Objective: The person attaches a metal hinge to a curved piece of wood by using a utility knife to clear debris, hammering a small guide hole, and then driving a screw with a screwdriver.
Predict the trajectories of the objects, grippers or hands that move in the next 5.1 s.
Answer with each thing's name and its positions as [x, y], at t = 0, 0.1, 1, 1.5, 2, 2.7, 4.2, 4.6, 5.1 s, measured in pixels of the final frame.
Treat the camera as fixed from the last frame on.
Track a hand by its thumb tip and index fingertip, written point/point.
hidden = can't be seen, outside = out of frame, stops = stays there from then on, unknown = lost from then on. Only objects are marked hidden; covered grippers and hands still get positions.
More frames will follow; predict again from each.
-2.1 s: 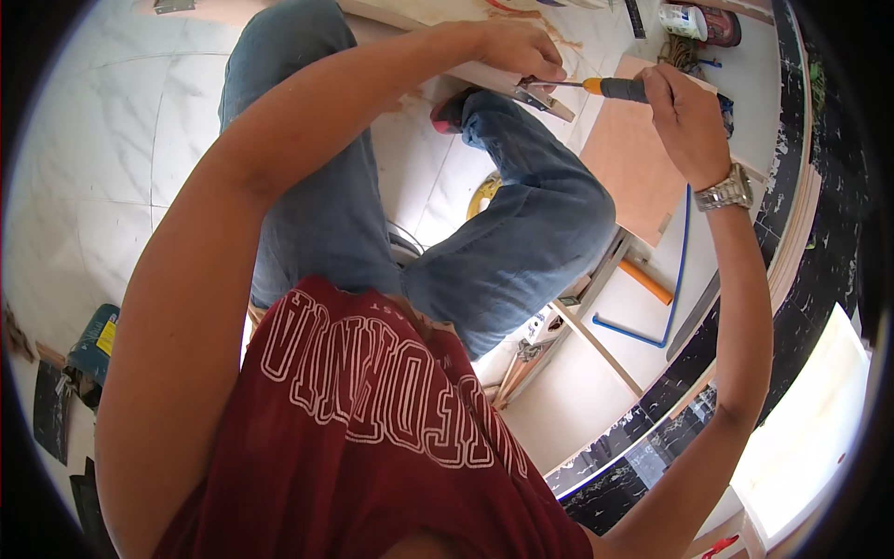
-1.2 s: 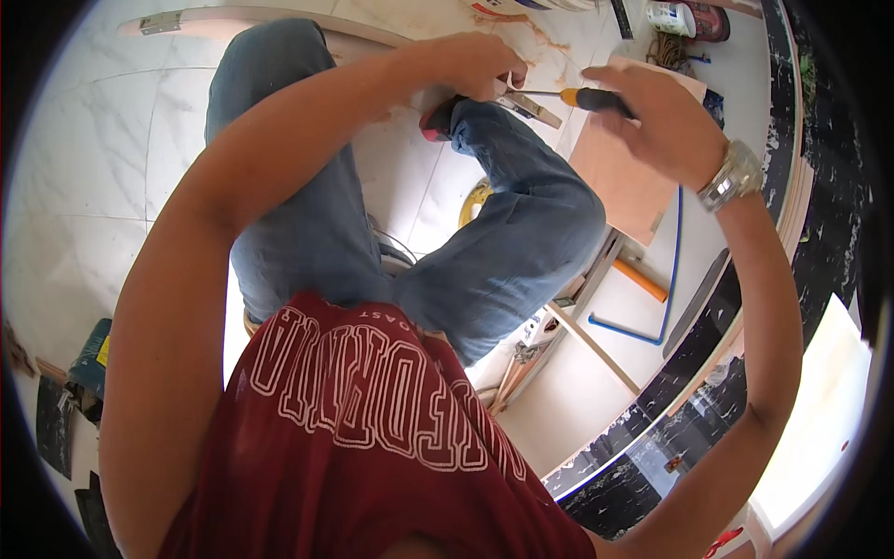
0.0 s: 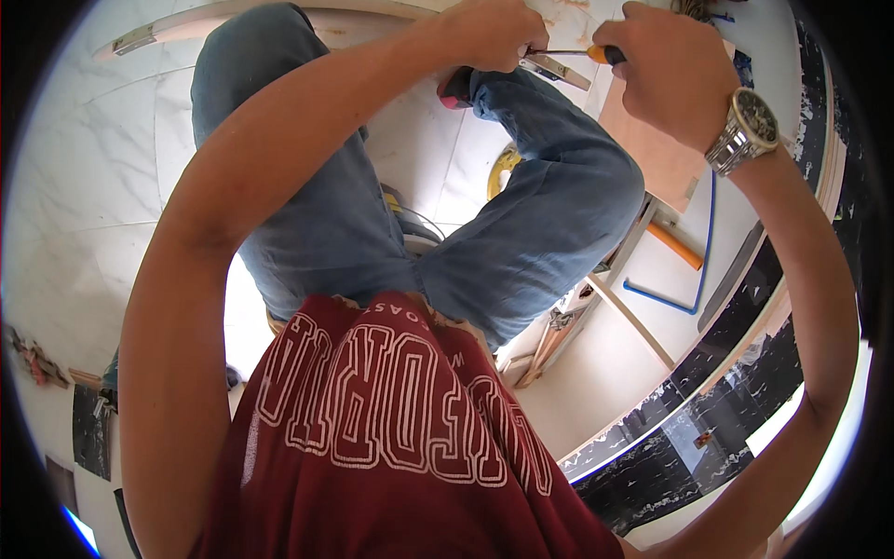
yellow and black screwdriver: [595, 53] [600, 57] [626, 86] [657, 105] [623, 198] [643, 200] [634, 193] [637, 198] [640, 204]
wooden panel with metal hinges: [335, 8] [340, 8] [354, 12] [363, 13] [373, 12] outside outside outside outside
left hand: [512, 53]/[525, 56] [509, 54]/[523, 58] [522, 61]/[547, 52] [529, 56]/[561, 47] [520, 58]/[523, 40] outside outside outside outside
right hand: [631, 73]/[619, 59] [627, 69]/[627, 61] [652, 107]/[644, 86] [675, 132]/[674, 113] [613, 223]/[622, 204] [638, 223]/[631, 200] [633, 222]/[627, 197] unknown

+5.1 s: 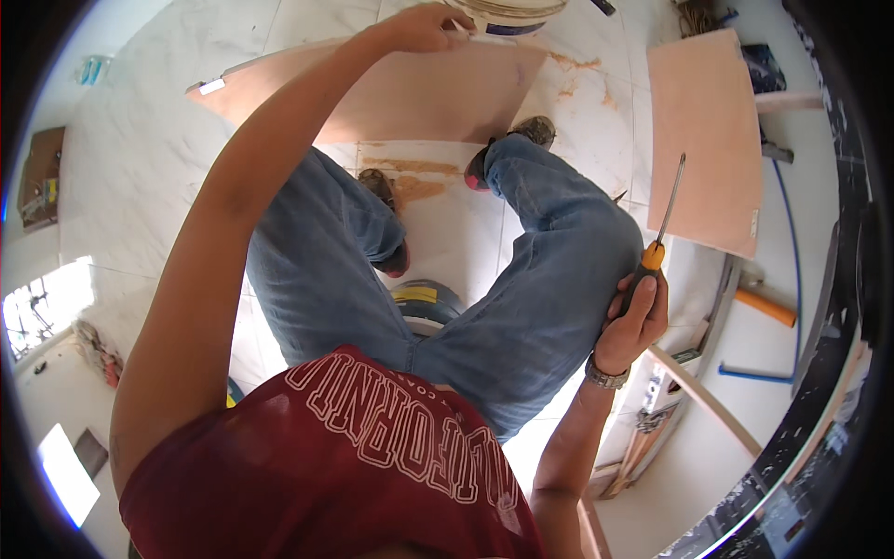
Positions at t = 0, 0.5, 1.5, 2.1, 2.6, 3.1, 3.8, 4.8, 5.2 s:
yellow and black screwdriver: [655, 249] [601, 109] [560, 120] [556, 114] [541, 113] [543, 136] [537, 86] [481, 96] [478, 101]
wooden panel with metal hinges: [384, 91] [342, 108] [361, 125] [356, 124] [351, 127] [354, 138] [346, 140] [354, 139] [359, 139]
left hand: [457, 35]/[469, 20] [461, 90]/[476, 84] [464, 141]/[469, 127] [467, 139]/[468, 125] [473, 132]/[472, 117] [483, 135]/[486, 125] [492, 142]/[486, 133] stops
right hand: [655, 279]/[643, 256] [575, 142]/[595, 148] [492, 146]/[549, 139] [494, 141]/[547, 131] [527, 146]/[559, 126] [580, 157]/[556, 126] [544, 59]/[555, 74] [519, 97]/[516, 89] [511, 90]/[499, 90]

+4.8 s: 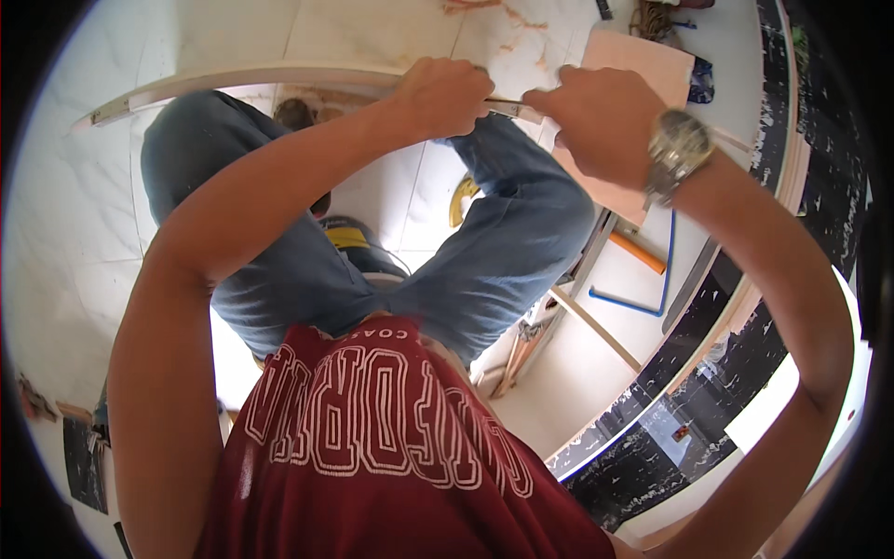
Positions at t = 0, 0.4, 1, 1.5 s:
yellow and black screwdriver: [520, 102] [521, 112] [658, 164] [660, 353]
wooden panel with metal hinges: [319, 78] [324, 79] [322, 68] [347, 59]
left hand: [478, 112]/[472, 103] [473, 113]/[468, 104] [475, 97]/[499, 67] [474, 72]/[473, 51]
right hand: [560, 127]/[554, 112] [561, 122]/[545, 111] [653, 191]/[655, 160] [650, 368]/[661, 339]

